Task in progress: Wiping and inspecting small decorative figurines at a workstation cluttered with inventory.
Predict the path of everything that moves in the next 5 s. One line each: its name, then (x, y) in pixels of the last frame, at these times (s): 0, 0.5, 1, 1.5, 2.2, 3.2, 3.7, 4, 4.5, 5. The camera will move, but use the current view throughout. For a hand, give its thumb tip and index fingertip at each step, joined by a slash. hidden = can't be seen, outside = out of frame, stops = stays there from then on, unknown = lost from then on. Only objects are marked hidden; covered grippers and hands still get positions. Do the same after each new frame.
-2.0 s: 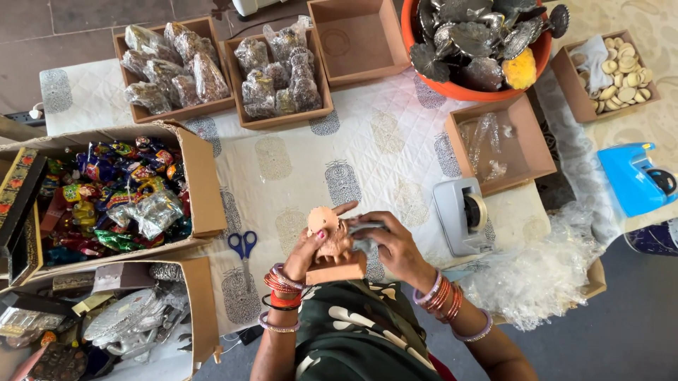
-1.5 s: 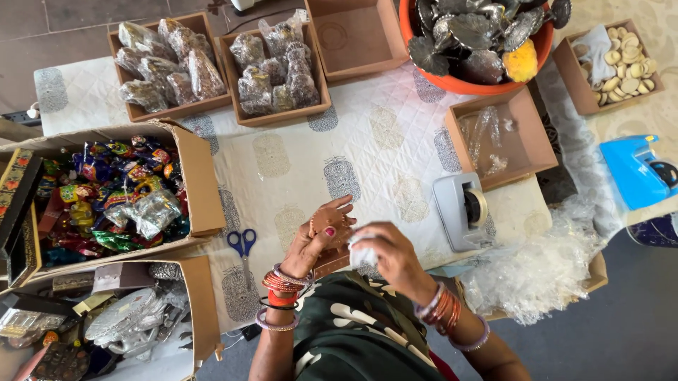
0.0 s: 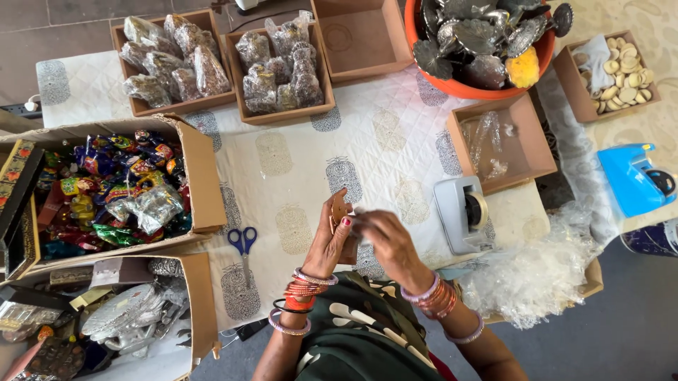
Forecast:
small brown figurine on rectangular base: (343, 230) (341, 231) (330, 219) (324, 217) (324, 222) (317, 221) (316, 221) (315, 220) (312, 220) (323, 218)
small white wiping cloth: (360, 223) (358, 254) (342, 256) (339, 261) (364, 225) (324, 245) (329, 250) (335, 230) (332, 242) (330, 248)
left hand: (349, 219)/(343, 191) (349, 219)/(343, 193) (326, 209)/(328, 189) (314, 206)/(321, 185) (314, 207)/(325, 189) (307, 210)/(317, 199) (308, 207)/(318, 198) (307, 207)/(318, 196) (308, 207)/(315, 196) (304, 209)/(323, 197)
right hand: (363, 227)/(358, 225) (361, 249)/(350, 246) (343, 263)/(341, 257) (341, 260)/(336, 256) (374, 224)/(362, 214) (337, 265)/(319, 248) (336, 259)/(324, 253) (348, 236)/(333, 226) (348, 252)/(328, 239) (339, 265)/(329, 256)

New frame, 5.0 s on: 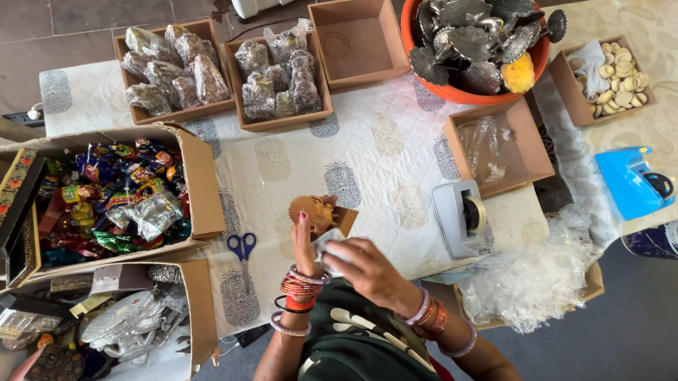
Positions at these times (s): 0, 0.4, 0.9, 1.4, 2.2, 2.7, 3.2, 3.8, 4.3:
small brown figurine on rectangular base: (322, 220) (323, 224) (331, 235) (328, 229) (326, 248) (336, 250) (333, 262) stops
small white wiping cloth: (329, 250) (333, 249) (362, 222) (356, 229) (338, 258) (340, 248) (332, 244) (344, 219) (340, 223)
left hand: (303, 211)/(322, 200) (307, 217)/(326, 207) (314, 219)/(326, 211) (309, 210)/(313, 204) (321, 220)/(325, 212) (327, 219)/(342, 206) (309, 218)/(350, 203) (299, 225)/(342, 202) (291, 222)/(338, 192)
right hand: (338, 267)/(328, 257) (339, 261)/(332, 255) (369, 239)/(355, 218) (372, 241)/(356, 228) (354, 266)/(338, 254) (362, 251)/(339, 244) (345, 260)/(330, 246) (359, 235)/(341, 218) (356, 239)/(337, 220)

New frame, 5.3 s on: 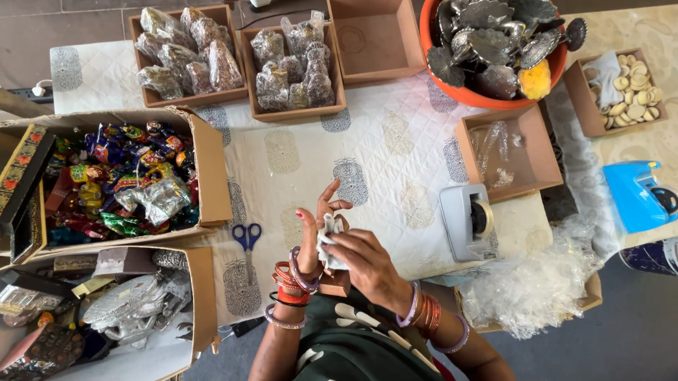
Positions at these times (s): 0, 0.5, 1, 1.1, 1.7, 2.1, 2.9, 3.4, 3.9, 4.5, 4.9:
small brown figurine on rectangular base: (335, 260) (340, 268) (359, 225) (364, 222) (352, 219) (352, 217) (359, 221) (356, 217) (356, 211) (355, 221) (354, 226)
small white wiping cloth: (332, 241) (343, 244) (393, 217) (396, 212) (368, 207) (369, 201) (370, 202) (352, 206) (343, 218) (361, 210) (356, 215)
left hand: (296, 212)/(335, 184) (313, 207)/(343, 191) (366, 245)/(365, 205) (370, 247)/(366, 210) (346, 222)/(351, 207) (346, 220)/(347, 198) (351, 217)/(351, 200) (352, 219)/(351, 206) (346, 226)/(351, 218) (333, 214)/(345, 201) (328, 218)/(343, 205)
right hand: (337, 257)/(329, 244) (349, 255)/(332, 229) (383, 218)/(385, 209) (384, 208)/(388, 198) (371, 211)/(370, 190) (376, 203)/(370, 180) (374, 202)/(373, 181) (363, 209)/(354, 202) (350, 220)/(342, 215) (371, 213)/(360, 201) (367, 214)/(357, 207)

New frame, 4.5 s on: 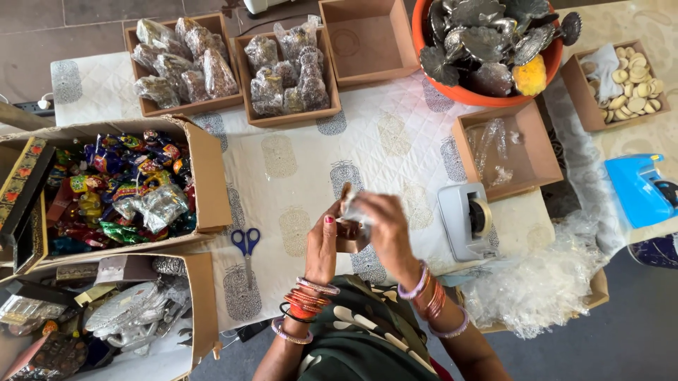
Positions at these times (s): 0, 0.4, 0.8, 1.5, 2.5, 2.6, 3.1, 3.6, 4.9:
small brown figurine on rectangular base: (351, 221) (349, 226) (347, 227) (349, 227) (394, 217) (395, 225) (368, 227) (344, 226) (328, 231)
small white wiping cloth: (356, 210) (351, 215) (352, 218) (361, 231) (394, 239) (406, 228) (387, 225) (354, 227) (327, 256)
left hand: (328, 215)/(341, 201) (322, 219)/(339, 205) (316, 217)/(340, 209) (317, 221)/(341, 213) (362, 223)/(380, 212) (361, 222)/(383, 212) (330, 213)/(364, 213) (301, 212)/(341, 215) (278, 223)/(317, 221)
right hand: (366, 212)/(355, 201) (362, 214)/(352, 207) (358, 216)/(349, 208) (368, 237)/(359, 224) (402, 246)/(395, 242) (411, 226)/(406, 224) (399, 225)/(392, 213) (365, 229)/(354, 224) (337, 256)/(327, 255)

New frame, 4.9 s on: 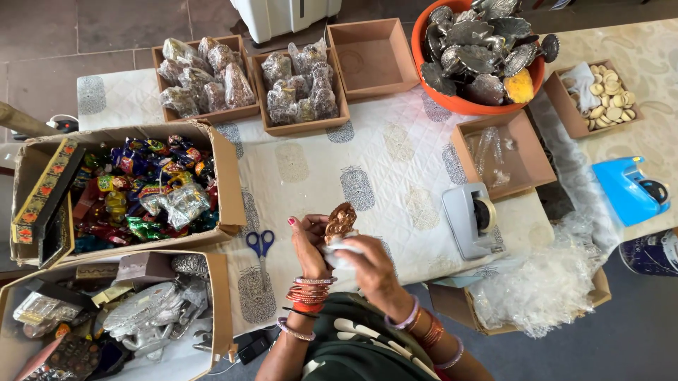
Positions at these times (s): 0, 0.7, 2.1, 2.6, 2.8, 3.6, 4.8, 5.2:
small white wiping cloth: (339, 252) (348, 243) (360, 239) (370, 230) (377, 237) (352, 273) (336, 255) (342, 267)
left hand: (290, 221)/(327, 221) (292, 218)/(326, 219) (341, 221)/(339, 218) (335, 223)/(332, 219) (332, 222)/(334, 217) (331, 222)/(346, 212) (323, 218)/(352, 218) (333, 223)/(359, 230)
right hand: (349, 252)/(339, 250) (355, 250)/(346, 244) (366, 245)/(355, 243) (378, 232)/(367, 225) (385, 245)/(371, 234) (366, 265)/(350, 270) (344, 263)/(331, 255) (344, 262)/(333, 265)

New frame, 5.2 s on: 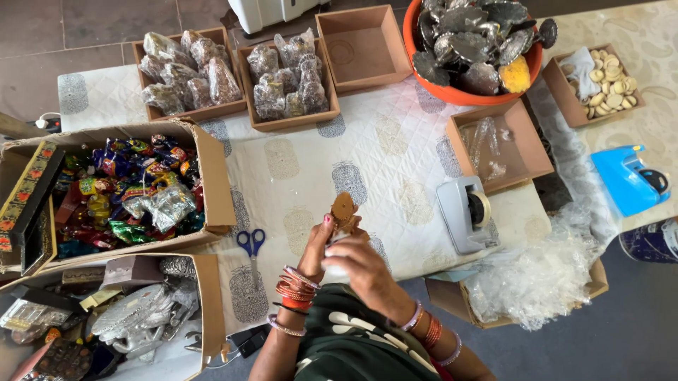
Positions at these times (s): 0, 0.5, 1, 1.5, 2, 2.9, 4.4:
small brown figurine on rectangular base: (342, 222) (339, 225) (340, 224) (338, 226) (334, 236) (332, 234) (331, 223)
small white wiping cloth: (336, 262) (332, 262) (337, 259) (341, 250) (359, 238) (345, 248) (341, 251)
left hand: (325, 218)/(353, 225) (322, 218)/(346, 212) (327, 222)/(345, 222) (323, 225)/(343, 218) (320, 225)/(340, 216) (328, 228)/(337, 228) (334, 223)/(335, 223)
right hand: (338, 258)/(327, 261) (335, 265)/(323, 261) (326, 265)/(326, 263) (355, 243)/(340, 247) (357, 234)/(353, 236) (352, 261)/(341, 254) (346, 248)/(334, 249)

